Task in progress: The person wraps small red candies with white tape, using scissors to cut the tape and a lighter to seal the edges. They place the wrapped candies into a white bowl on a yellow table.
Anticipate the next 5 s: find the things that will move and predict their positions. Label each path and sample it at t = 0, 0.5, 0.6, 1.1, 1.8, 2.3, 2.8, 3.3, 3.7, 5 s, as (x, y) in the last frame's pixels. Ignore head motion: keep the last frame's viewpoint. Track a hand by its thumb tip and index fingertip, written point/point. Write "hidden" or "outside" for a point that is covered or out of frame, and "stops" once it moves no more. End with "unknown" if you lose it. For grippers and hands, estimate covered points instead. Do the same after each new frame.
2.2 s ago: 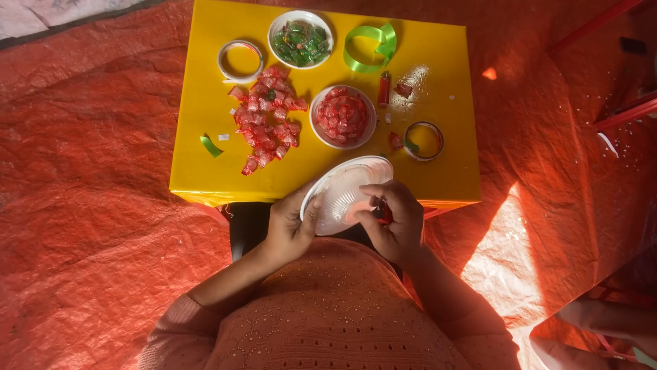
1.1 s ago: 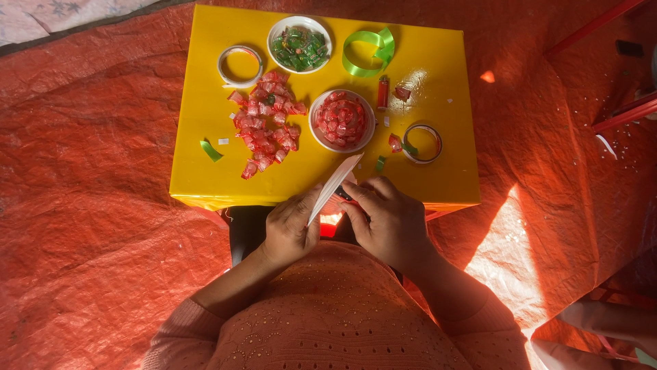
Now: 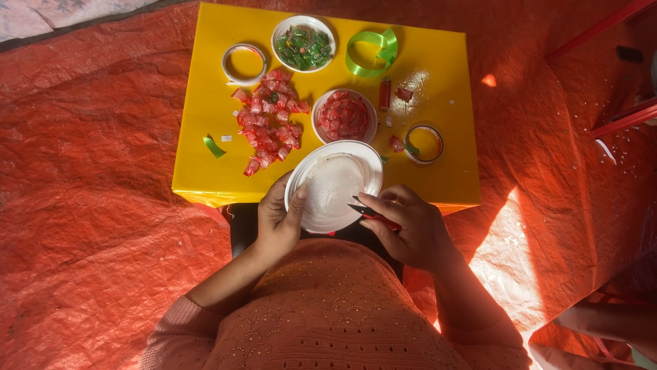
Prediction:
empty white plastic bowl: (334, 186) (337, 190) (335, 189) (333, 189) (331, 189) (336, 194) (332, 215) (316, 226) (315, 228) (313, 233)
red thread snips: (376, 217) (377, 209) (372, 204) (378, 202) (371, 214) (407, 214) (390, 212) (349, 200) (348, 200) (342, 207)
left hand: (300, 186)/(306, 166) (307, 207)/(310, 185) (314, 211)/(313, 191) (302, 196)/(296, 169) (299, 197)/(294, 171) (306, 200)/(306, 174) (316, 196)/(330, 189) (320, 191)/(326, 201) (317, 196)/(322, 205) (316, 200)/(325, 209)
right hand: (365, 217)/(359, 192) (339, 219)/(366, 182) (333, 214)/(362, 181) (374, 207)/(370, 175) (375, 226)/(363, 191) (388, 214)/(402, 176) (367, 208)/(376, 185) (357, 205)/(348, 196) (365, 206)/(339, 198) (351, 216)/(341, 203)

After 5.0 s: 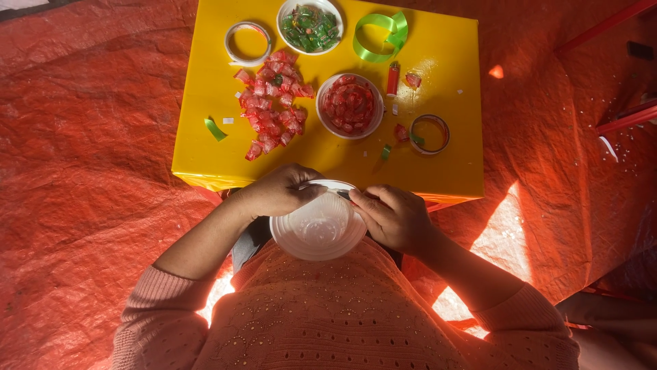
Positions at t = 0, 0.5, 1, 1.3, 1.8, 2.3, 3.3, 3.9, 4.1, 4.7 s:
empty white plastic bowl: (318, 221) (319, 200) (349, 208) (406, 167) (469, 128) (464, 92) (449, 82) stops
red thread snips: (348, 195) (397, 206) (394, 192) (451, 180) (491, 163) (498, 111) (455, 128) stops
short green ribbon scrap: (418, 140) (418, 140) (418, 140) (418, 140) (418, 140) (418, 140) (418, 140) (418, 140) (410, 140) (403, 150)
left hand: (322, 188)/(330, 197) (308, 172)/(320, 174) (328, 189)/(338, 186) (335, 196)/(338, 182) (326, 164)/(325, 161) (326, 161)/(321, 162) (321, 163)/(322, 167) (319, 162)/(319, 166) (320, 163)/(321, 166) (316, 157)/(317, 158)
right hand: (357, 205)/(347, 192) (382, 207)/(386, 179) (378, 196)/(383, 183) (432, 176)/(440, 166) (480, 153)/(486, 151) (486, 105)/(491, 109) (465, 114)/(465, 119) (413, 134)/(423, 121) (407, 131)/(409, 129) (395, 142)/(396, 139)

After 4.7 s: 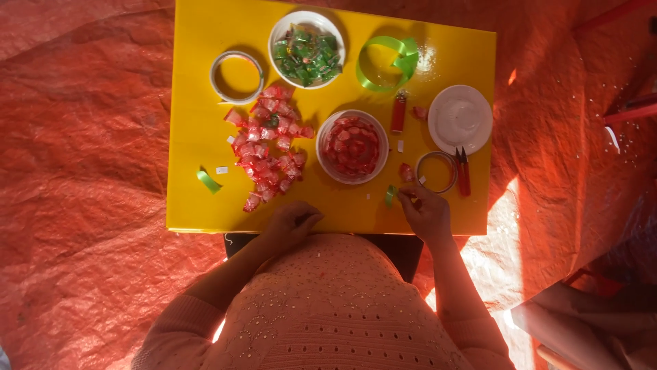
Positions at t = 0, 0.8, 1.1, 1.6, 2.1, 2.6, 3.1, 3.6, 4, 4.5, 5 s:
thick white tape roll: (237, 77) (237, 77) (237, 77) (237, 77) (237, 77) (237, 77) (237, 77) (237, 77) (237, 77) (240, 76) (237, 61)
short green ribbon scrap: (408, 195) (404, 201) (404, 201) (392, 196) (388, 200) (281, 90) (223, 86) (229, 75) stops
short green ribbon scrap: (390, 195) (390, 195) (390, 195) (387, 193) (390, 192) (281, 88) (221, 80) (226, 90) (226, 90) hidden hidden
left hand: (318, 215)/(319, 214) (311, 215)/(314, 215) (313, 215)/(314, 217) (315, 217)/(316, 217) (316, 217)/(316, 216) (316, 221)/(314, 220) (316, 223)/(312, 219) (316, 221)/(311, 223) (310, 208)/(309, 207) (241, 104)/(239, 94) (242, 83)/(236, 80)
right hand: (400, 194)/(401, 190) (414, 179)/(413, 175) (390, 200)/(405, 183) (391, 197)/(389, 186) (395, 198)/(386, 194) (282, 90)/(285, 96) (228, 73)/(232, 81) (370, 106)/(370, 99) (410, 193)/(423, 178) (406, 181)/(414, 179) (408, 179)/(414, 178)

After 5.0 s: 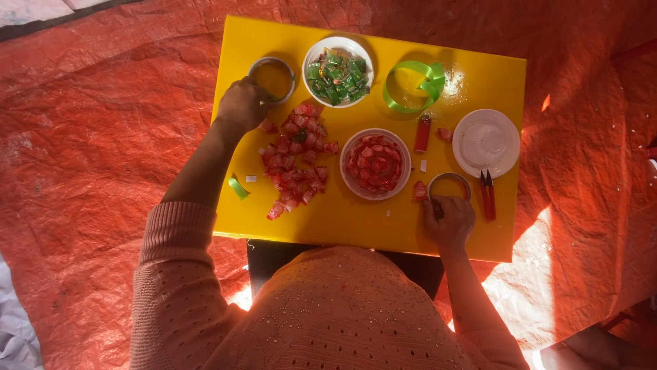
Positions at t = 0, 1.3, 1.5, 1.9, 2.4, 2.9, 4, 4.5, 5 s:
white bowl of green candies: (338, 72) (338, 72) (338, 72) (338, 72) (338, 73) (334, 76) (316, 78) stops
left hand: (274, 100)/(269, 98) (249, 100)/(243, 98) (261, 166)/(258, 157) (321, 148)/(322, 134) (321, 109)/(320, 106) (306, 104)/(304, 102) (346, 232)/(347, 227) (297, 212)/(260, 172) (304, 200)/(271, 153)
right hand: (427, 199)/(433, 198) (426, 198)/(433, 198) (425, 199)/(432, 199) (424, 200)/(432, 200) (424, 201)/(432, 199) (426, 200)/(432, 199) (416, 172)/(417, 170) (377, 220)/(389, 199) (352, 227)/(361, 203)

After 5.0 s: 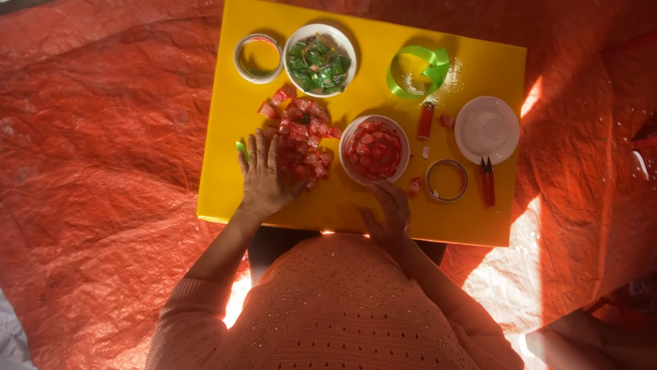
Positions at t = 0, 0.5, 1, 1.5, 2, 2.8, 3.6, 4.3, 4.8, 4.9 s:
pile of red wrapped candies: (299, 140) (292, 129) (297, 122) (291, 130) (288, 131) (289, 127) (289, 135) stops
single red wrapped candy: (415, 186) (415, 186) (415, 186) (415, 186) (417, 183) (423, 182) (385, 204) (347, 197) stops
left hand: (309, 184)/(276, 135) (332, 162)/(332, 129) (304, 139)/(303, 111) (323, 181)/(315, 173) (318, 183)/(313, 180) (300, 168)/(304, 159) (381, 210)/(384, 201) (352, 205)/(350, 202) stops
right hand: (359, 209)/(369, 185) (374, 220)/(381, 203) (374, 220)/(379, 204) (375, 216)/(379, 205) (415, 187)/(430, 178) (423, 184)/(428, 184) (385, 211)/(388, 211) (435, 194)/(442, 187) (435, 157)/(438, 161) (429, 150)/(430, 150)

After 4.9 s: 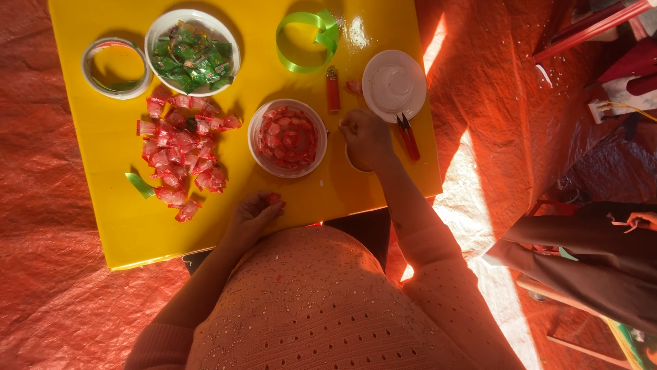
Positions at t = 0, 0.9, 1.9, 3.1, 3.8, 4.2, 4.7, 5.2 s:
thin white tape roll: (365, 150) (365, 150) (365, 150) (365, 150) (374, 152) (339, 213) (316, 212) (319, 230)
single red wrapped candy: (274, 198) (283, 201) (242, 185) hidden (278, 215) (292, 217) hidden hidden
left hand: (280, 203)/(280, 199) (287, 206)/(288, 201) (251, 193)/(251, 190) (134, 88)/(114, 64) (296, 218)/(298, 208) (319, 219)/(316, 202) (316, 231)/(312, 228) (306, 237)/(314, 242)
right hand: (343, 125)/(343, 124) (471, 228)/(468, 232) (385, 216)/(385, 210) (381, 206)/(397, 199) (370, 173)/(374, 170) (337, 203)/(330, 207) (331, 202)/(319, 188) (315, 218)/(310, 211)

